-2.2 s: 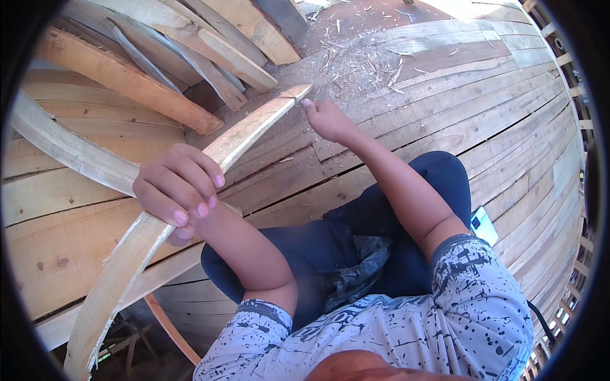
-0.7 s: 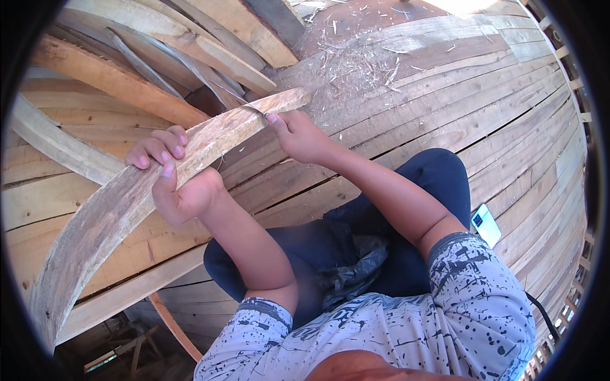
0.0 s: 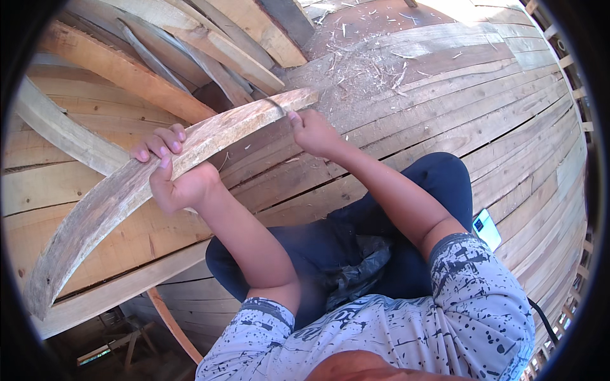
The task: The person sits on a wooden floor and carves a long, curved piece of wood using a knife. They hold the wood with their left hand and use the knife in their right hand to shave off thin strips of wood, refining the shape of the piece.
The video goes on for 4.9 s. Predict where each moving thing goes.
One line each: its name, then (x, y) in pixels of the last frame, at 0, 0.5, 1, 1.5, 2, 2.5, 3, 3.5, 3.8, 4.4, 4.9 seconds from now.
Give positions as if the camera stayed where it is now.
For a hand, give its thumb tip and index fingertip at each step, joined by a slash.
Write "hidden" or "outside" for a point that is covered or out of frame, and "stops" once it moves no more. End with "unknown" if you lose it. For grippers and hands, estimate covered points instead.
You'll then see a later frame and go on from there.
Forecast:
long curved piece of wood: (191, 149) (192, 146) (191, 151) (187, 149) (192, 143) (188, 148) (206, 137) (217, 130) (215, 130) (204, 138) (203, 138)
carving knife: (282, 110) (284, 110) (291, 106) (291, 107) (305, 100) (273, 114) (296, 100) (320, 89) (312, 92) (293, 100) (288, 103)
left hand: (166, 164)/(146, 156) (170, 161)/(146, 153) (174, 163)/(148, 150) (170, 164)/(147, 153) (176, 162)/(149, 150) (172, 167)/(145, 157) (187, 148)/(167, 146) (199, 143)/(179, 141) (197, 146)/(172, 143) (183, 148)/(166, 147) (181, 147)/(163, 147)
right hand: (288, 117)/(299, 134) (291, 113)/(301, 131) (300, 108)/(307, 125) (299, 109)/(310, 131) (306, 105)/(316, 124) (282, 120)/(297, 140) (305, 101)/(314, 119) (321, 93)/(326, 111) (315, 96)/(322, 116) (305, 100)/(312, 119) (300, 104)/(307, 123)

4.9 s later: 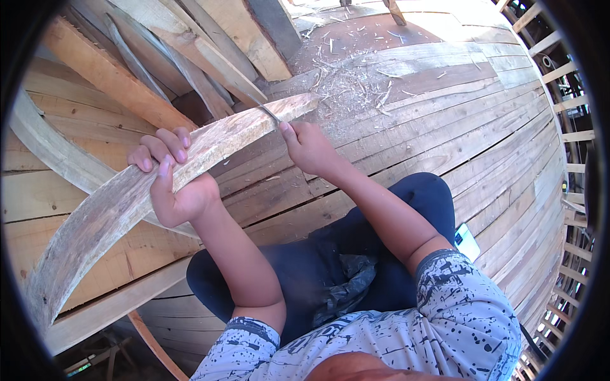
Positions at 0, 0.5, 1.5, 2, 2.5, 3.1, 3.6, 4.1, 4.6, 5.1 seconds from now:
long curved piece of wood: (192, 155) (193, 154) (192, 151) (195, 149) (189, 154) (191, 153) (192, 153) (191, 151) (195, 150) (203, 148)
carving knife: (274, 118) (277, 118) (288, 110) (297, 107) (293, 108) (278, 116) (291, 111) (294, 104) (298, 106) (314, 103)
left hand: (166, 165)/(147, 163) (167, 166)/(146, 165) (169, 164)/(147, 162) (169, 162)/(148, 158) (162, 160)/(144, 160) (165, 165)/(145, 165) (166, 161)/(147, 162) (167, 162)/(147, 162) (173, 163)/(150, 161) (179, 161)/(155, 157)
right hand: (288, 120)/(293, 139) (291, 117)/(299, 136) (296, 114)/(300, 134) (298, 114)/(303, 135) (297, 114)/(302, 131) (288, 121)/(293, 136) (293, 119)/(299, 133) (303, 113)/(313, 124) (301, 112)/(308, 126) (317, 111)/(319, 127)

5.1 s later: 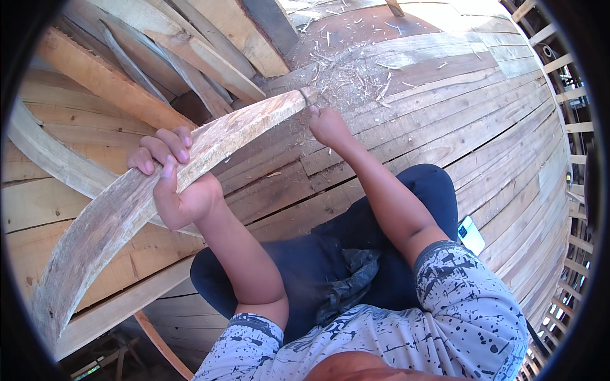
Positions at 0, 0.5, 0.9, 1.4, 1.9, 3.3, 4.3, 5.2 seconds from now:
long curved piece of wood: (193, 154) (187, 154) (209, 165) (206, 162) (201, 173) (192, 166) (187, 161) (180, 162)
carving knife: (307, 100) (307, 100) (270, 111) (287, 105) (279, 113) (253, 126) (293, 106) (283, 109)
left hand: (171, 169)/(148, 166) (164, 170)/(143, 170) (199, 196)/(171, 190) (189, 202)/(167, 197) (186, 223)/(155, 220) (169, 204)/(140, 192) (164, 185)/(137, 175) (159, 183)/(134, 176)
right hand: (311, 107)/(314, 123) (302, 106)/(308, 126) (283, 109)/(294, 127) (295, 108)/(306, 128) (286, 116)/(295, 134) (262, 129)/(278, 151) (294, 108)/(303, 129) (289, 110)/(301, 130)

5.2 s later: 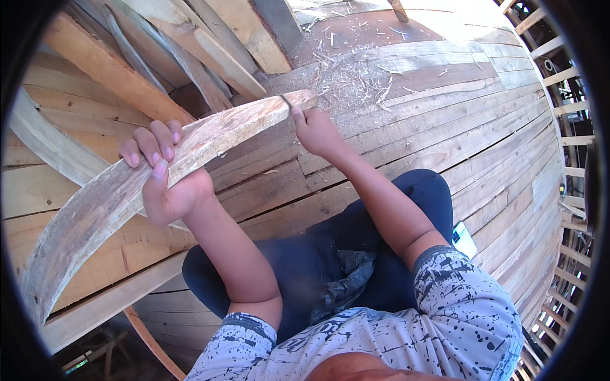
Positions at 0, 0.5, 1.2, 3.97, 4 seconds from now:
long curved piece of wood: (185, 150) (177, 149) (183, 148) (194, 112) (193, 112)
carving knife: (289, 105) (290, 104) (316, 100) (292, 93) (291, 93)
left hand: (160, 170)/(134, 161) (152, 169)/(130, 161) (162, 168)/(135, 157) (96, 196)/(91, 187) (102, 185)/(97, 176)
right hand: (295, 106)/(304, 127) (293, 111)/(299, 129) (318, 108)/(324, 123) (298, 121)/(313, 90) (298, 121)/(313, 90)

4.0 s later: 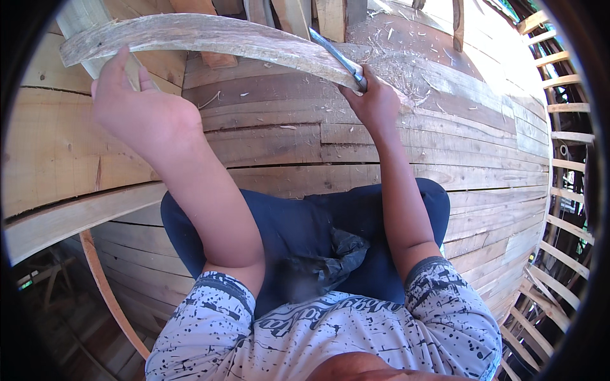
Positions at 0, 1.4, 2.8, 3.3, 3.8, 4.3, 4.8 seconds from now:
long curved piece of wood: (238, 37) (258, 68) (260, 59) (252, 50) (273, 77) (258, 70) (258, 67)
carving knife: (344, 61) (354, 58) (322, 62) (331, 61) (336, 64) (327, 66) (337, 65)
left hand: (123, 54)/(117, 48) (103, 147)/(73, 124) (151, 70)/(102, 47) (111, 68)/(124, 40) (57, 230)/(79, 115) (54, 203)/(98, 94) (59, 198)/(96, 97)
right hand: (341, 89)/(365, 68) (352, 85)/(367, 52) (334, 73)/(330, 99) (340, 72)/(337, 96) (344, 73)/(338, 97) stops

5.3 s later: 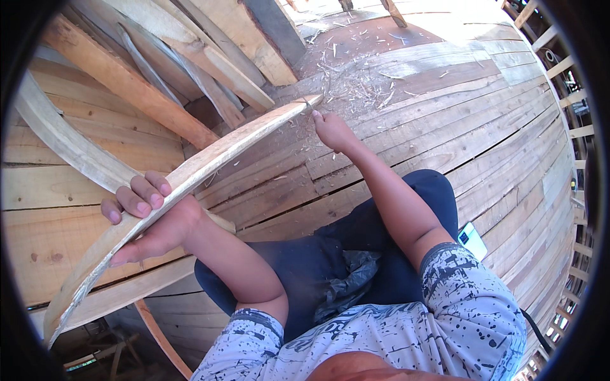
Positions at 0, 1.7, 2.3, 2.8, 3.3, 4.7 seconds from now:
long curved piece of wood: (198, 168) (130, 150) (137, 128) (145, 159) (144, 173) (244, 130)
right hand: (310, 112)/(315, 130) (302, 132)/(319, 125) (306, 128)/(321, 120) (301, 135)/(318, 127) (298, 139)/(315, 126) (326, 112)/(326, 135)

